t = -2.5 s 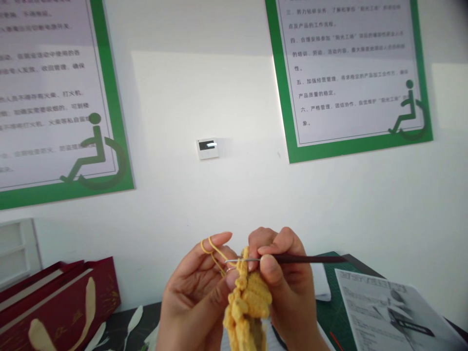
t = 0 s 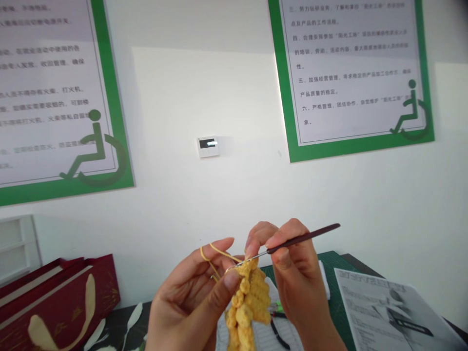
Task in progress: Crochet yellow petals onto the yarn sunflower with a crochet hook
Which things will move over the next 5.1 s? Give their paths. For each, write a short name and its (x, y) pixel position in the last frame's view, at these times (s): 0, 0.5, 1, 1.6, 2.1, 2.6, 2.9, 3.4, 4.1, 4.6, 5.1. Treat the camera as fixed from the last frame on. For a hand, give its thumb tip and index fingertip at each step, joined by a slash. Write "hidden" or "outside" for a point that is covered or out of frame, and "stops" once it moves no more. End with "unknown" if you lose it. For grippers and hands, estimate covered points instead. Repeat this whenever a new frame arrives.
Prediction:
crochet hook with dark red handle: (287, 244) (301, 252) (290, 319) (278, 295) (297, 253) (269, 237) (271, 240) (289, 239) (296, 304) (293, 298) (273, 249)
yellow crocheted yarn sunflower: hidden hidden (240, 298) (238, 277) (241, 294) (254, 301) (245, 299) (246, 304) (237, 299) (239, 283) (236, 298)
right hand: (277, 249)/(274, 252) (276, 257)/(271, 261) (252, 270)/(249, 284) (254, 266)/(242, 268) (271, 253)/(262, 256) (258, 243)/(252, 254) (267, 242)/(260, 250) (275, 244)/(269, 252) (251, 267)/(247, 277) (257, 273)/(245, 271) (252, 244)/(256, 254)

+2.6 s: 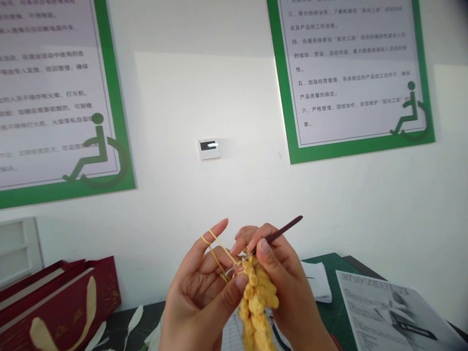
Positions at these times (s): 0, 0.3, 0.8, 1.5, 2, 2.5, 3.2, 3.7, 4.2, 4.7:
crochet hook with dark red handle: (271, 239) (272, 242) (290, 240) (298, 305) (294, 299) (274, 250) (308, 258) (293, 265) (309, 265) (272, 243)
yellow crocheted yarn sunflower: (256, 302) (247, 300) (248, 305) (239, 300) (241, 284) (238, 300) (246, 307) (245, 302) (252, 307) (241, 315)
left hand: (249, 258)/(224, 221) (244, 260)/(222, 232) (246, 263)/(224, 237) (245, 265)/(216, 234) (240, 257)/(214, 231) (240, 257)/(220, 239) (239, 269)/(232, 245) (251, 262)/(236, 244) (252, 269)/(240, 247) (255, 271)/(240, 257)
right hand: (260, 245)/(254, 255) (268, 243)/(261, 252) (276, 245)/(270, 253) (253, 268)/(249, 278) (258, 274)/(247, 272) (254, 246)/(258, 255) (285, 260)/(276, 263) (258, 257)/(264, 262) (280, 259)/(273, 261) (266, 236)/(263, 258)

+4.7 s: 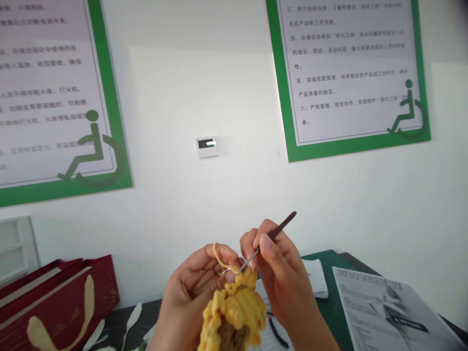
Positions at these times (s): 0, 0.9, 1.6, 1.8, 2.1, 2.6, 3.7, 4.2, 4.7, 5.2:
crochet hook with dark red handle: (268, 241) (280, 303) (285, 241) (290, 244) (297, 252) (287, 310) (268, 243) (292, 268) (277, 260) (305, 265)
yellow crocheted yarn sunflower: (236, 312) hidden (243, 307) (240, 306) (240, 306) (236, 303) (236, 299) (246, 297) (243, 305) (244, 308)
right hand: (262, 234)/(259, 256) (255, 267)/(245, 270) (268, 247)/(263, 251) (270, 250)/(266, 256) (268, 258)/(262, 264) (243, 273)/(241, 285) (252, 240)/(252, 252) (267, 264)/(261, 268) (253, 257)/(254, 260) (275, 261)/(266, 266)

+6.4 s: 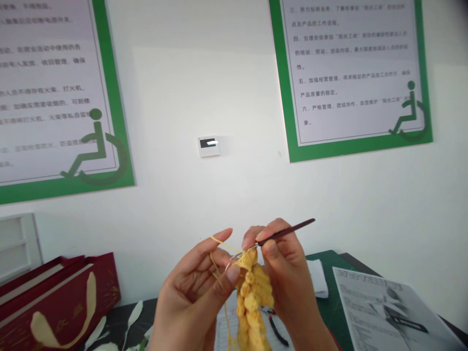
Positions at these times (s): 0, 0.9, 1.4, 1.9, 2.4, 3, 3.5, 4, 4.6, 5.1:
crochet hook with dark red handle: (272, 237) (297, 244) (302, 308) (267, 300) (270, 235) (301, 293) (302, 292) (295, 246) (285, 292) (286, 237)
yellow crocheted yarn sunflower: (252, 299) (248, 304) (245, 303) (234, 277) (242, 302) (246, 293) (244, 300) (253, 301) (242, 294) (243, 311)
left hand: (246, 261)/(226, 233) (244, 260)/(228, 240) (241, 259)/(221, 242) (230, 251)/(215, 231) (237, 254)/(221, 237) (243, 264)/(231, 248) (236, 268)/(229, 246) (241, 275)/(231, 245) (249, 257)/(229, 227) (239, 281)/(231, 250)
right hand: (262, 241)/(261, 243) (270, 251)/(263, 257) (248, 273)/(246, 282) (245, 264)/(239, 276) (263, 231)/(259, 251) (261, 262)/(253, 270) (265, 268)/(256, 271) (278, 246)/(273, 254) (254, 257)/(251, 264) (280, 237)/(273, 249)

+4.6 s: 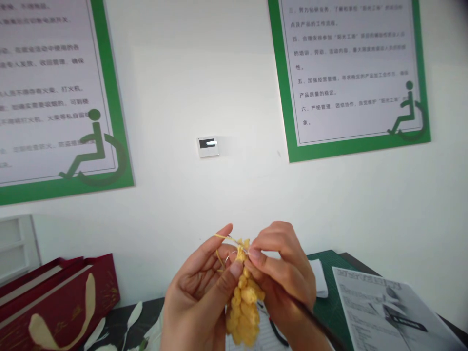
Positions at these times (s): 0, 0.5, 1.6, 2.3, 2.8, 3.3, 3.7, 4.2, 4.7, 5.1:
crochet hook with dark red handle: (285, 292) (286, 237) (269, 239) (296, 247) (307, 293) (294, 280) (259, 300) (278, 234) (275, 304) (291, 240)
yellow crocheted yarn sunflower: (243, 294) (244, 311) (243, 298) (244, 304) (242, 302) (238, 294) (233, 283) (240, 298) (250, 298) (248, 307)
left hand: (249, 257)/(229, 227) (240, 281)/(231, 250) (242, 257)/(222, 231) (236, 258)/(221, 235) (237, 256)/(218, 236) (234, 254)/(209, 229) (235, 252)/(211, 230) (239, 251)/(220, 231) (253, 260)/(234, 230) (241, 268)/(230, 236)
right hand: (254, 257)/(251, 264) (280, 237)/(274, 249) (257, 245)/(256, 246) (267, 251)/(263, 257) (261, 262)/(256, 283) (249, 260)/(250, 264) (249, 263)/(241, 276) (268, 231)/(264, 248) (258, 256)/(254, 269) (283, 240)/(278, 249)

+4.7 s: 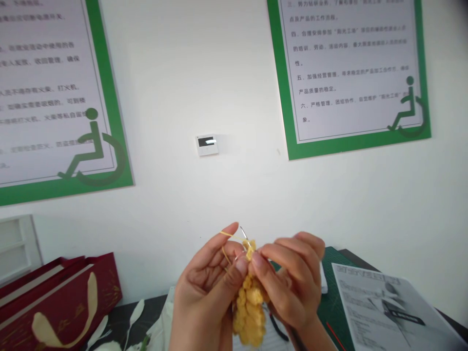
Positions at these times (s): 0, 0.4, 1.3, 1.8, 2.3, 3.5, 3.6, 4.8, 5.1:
crochet hook with dark red handle: (274, 301) (290, 237) (284, 233) (269, 244) (279, 249) (310, 256) (319, 271) (290, 238) (289, 236)
yellow crocheted yarn sunflower: (249, 295) (247, 304) (242, 303) (246, 301) (248, 301) (245, 304) (245, 304) (252, 302) (248, 308)
left hand: (251, 257)/(233, 229) (240, 266)/(229, 234) (241, 270)/(231, 237) (245, 257)/(224, 232) (252, 262)/(233, 229) (242, 257)/(224, 235) (243, 257)/(224, 236) (244, 255)/(226, 228) (245, 260)/(221, 230)
right hand: (257, 254)/(253, 266) (282, 238)/(277, 246) (282, 228)/(276, 246) (246, 245)/(249, 249) (260, 252)/(262, 252) (270, 259)/(263, 265) (266, 266)/(259, 275) (265, 242)/(260, 246) (262, 238)/(258, 242)

